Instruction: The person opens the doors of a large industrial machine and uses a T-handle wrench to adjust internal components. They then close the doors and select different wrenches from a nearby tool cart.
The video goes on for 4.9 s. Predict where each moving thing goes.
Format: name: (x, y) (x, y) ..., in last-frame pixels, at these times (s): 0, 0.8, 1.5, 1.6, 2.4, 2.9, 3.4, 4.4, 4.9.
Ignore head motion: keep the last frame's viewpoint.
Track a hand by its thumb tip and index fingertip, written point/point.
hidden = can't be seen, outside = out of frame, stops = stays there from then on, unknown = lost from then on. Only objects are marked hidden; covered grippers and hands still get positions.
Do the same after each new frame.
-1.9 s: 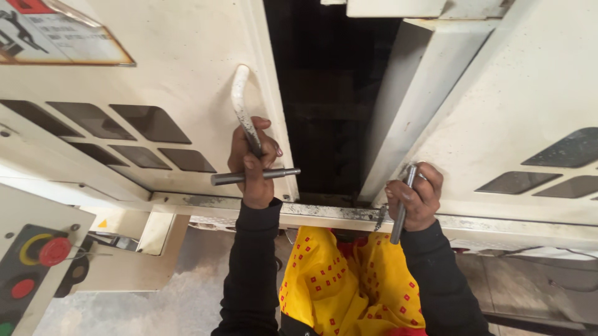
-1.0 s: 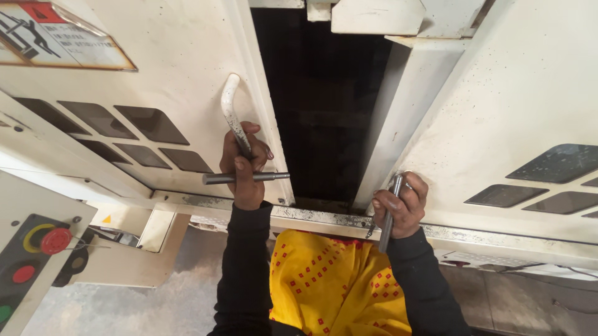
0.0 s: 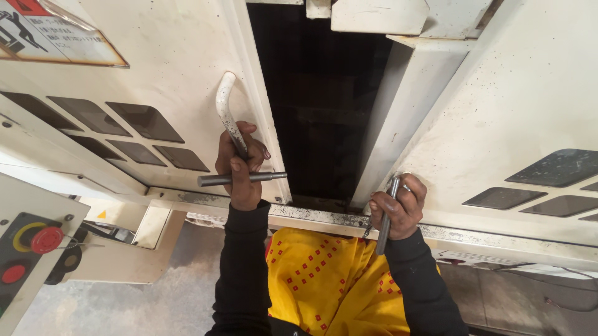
cream sliding door with white handle: (154, 99) (153, 101) (153, 101) (154, 101) (153, 100) (146, 101) (75, 95) (3, 95) (3, 95)
cream sliding door with chrome handle: (519, 131) (517, 133) (518, 133) (518, 134) (521, 133) (519, 131) (581, 175) hidden hidden
steel shaft: (242, 178) (241, 179) (241, 180) (242, 180) (241, 179) (227, 175) (165, 169) (203, 159) (234, 76)
steel shaft: (388, 216) (387, 216) (386, 216) (387, 217) (386, 215) (388, 211) (492, 220) (456, 244) (352, 204)
steel shaft: hidden hidden hidden hidden hidden hidden (210, 63) (210, 63) (231, 46)
left hand: (232, 162)/(252, 128) (231, 162)/(251, 129) (230, 163)/(252, 130) (230, 163)/(252, 130) (232, 164)/(252, 129) (226, 155)/(246, 130) (155, 138)/(166, 123) (204, 145)/(197, 141) (239, 71)/(236, 69)
right hand: (368, 195)/(373, 196) (369, 196)/(374, 197) (369, 196)/(374, 198) (369, 196)/(374, 198) (372, 192)/(375, 195) (379, 184)/(380, 191) (485, 186)/(490, 193) (424, 223)/(431, 204) (341, 209)/(336, 197)

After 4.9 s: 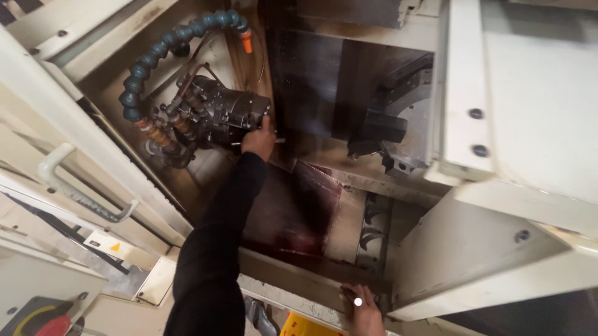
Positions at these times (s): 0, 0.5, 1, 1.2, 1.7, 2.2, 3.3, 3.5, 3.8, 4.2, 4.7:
steel shaft: (262, 141) (266, 247) (249, 250) (250, 250) (255, 250) (255, 245) (237, 234) (322, 296) outside outside outside
steel shaft: (358, 301) (332, 230) (254, 128) (248, 127) (257, 127) (244, 123) (248, 127) (248, 127) (248, 127) hidden hidden
steel shaft: (264, 116) (264, 241) (240, 236) (239, 234) (242, 231) (239, 225) (223, 233) (302, 280) outside (566, 255) (484, 271)
steel shaft: hidden hidden hidden hidden hidden hidden hidden hidden outside outside (544, 295)
left hand: (268, 137)/(265, 135) (265, 251)/(276, 241) (247, 249)/(247, 233) (247, 247)/(247, 231) (250, 250)/(250, 231) (249, 244)/(247, 225) (242, 230)/(243, 228) (317, 282)/(316, 268) outside (584, 232)/(580, 240) (488, 265)/(484, 271)
right hand: (346, 299)/(343, 284) (326, 235)/(351, 210) (271, 132)/(285, 130) (269, 132)/(289, 125) (257, 143)/(282, 122) (252, 142)/(275, 116) (257, 241)/(254, 231) (315, 316)/(317, 289) outside outside outside

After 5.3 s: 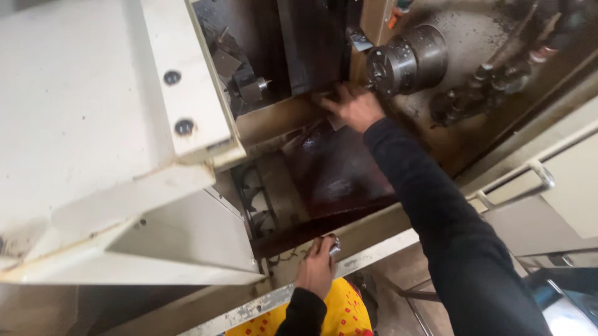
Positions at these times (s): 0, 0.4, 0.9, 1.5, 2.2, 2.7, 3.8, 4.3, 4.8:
cream sliding door with chrome handle: (565, 182) (565, 182) (565, 182) (565, 182) (565, 182) hidden (481, 186) (322, 264) (301, 252)
steel shaft: (360, 91) (352, 87) (364, 85) (381, 81) (363, 78) (363, 78) (363, 78) hidden hidden
steel shaft: (334, 249) (334, 251) (337, 254) (339, 258) (341, 246) (334, 236) (331, 243) outside outside
steel shaft: (336, 244) (338, 242) (341, 244) (342, 246) (335, 236) (323, 223) (312, 265) outside outside
left hand: (331, 257)/(330, 240) (332, 259)/(332, 242) (335, 260)/(336, 245) (336, 264)/(338, 247) (338, 252)/(338, 240) (335, 240)/(332, 230) (333, 245)/(333, 236) outside outside
right hand: (344, 104)/(318, 95) (350, 100)/(328, 92) (385, 105)/(364, 91) (401, 89)/(374, 83) (284, 94)/(290, 83) (290, 87)/(296, 84) (479, 183)/(482, 172) (301, 230)/(308, 217) (287, 242)/(297, 230)

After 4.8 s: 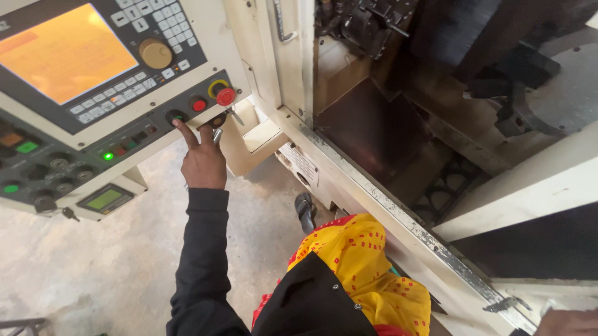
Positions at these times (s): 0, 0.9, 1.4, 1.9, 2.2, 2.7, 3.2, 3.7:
cream sliding door with white handle: (280, 37) (283, 17) (372, 63) (395, 93) stops
cream sliding door with chrome handle: (561, 294) outside outside outside stops
steel shaft: (217, 136) (341, 50) (478, 155) (435, 231) (412, 231) (448, 288) outside outside
steel shaft: (221, 133) (351, 50) (489, 160) (448, 235) (416, 238) (443, 299) outside outside
left hand: (218, 137)/(212, 128) (357, 55)/(351, 56) (496, 172)/(494, 167) (472, 229)/(475, 238) (434, 222)/(441, 229) (449, 285)/(466, 279) (473, 333)/outside outside
right hand: (580, 279)/outside (578, 288)/(594, 282) (557, 261)/(561, 254) (548, 287)/(542, 275) (470, 276)/(475, 268) (439, 304)/(424, 302) outside outside

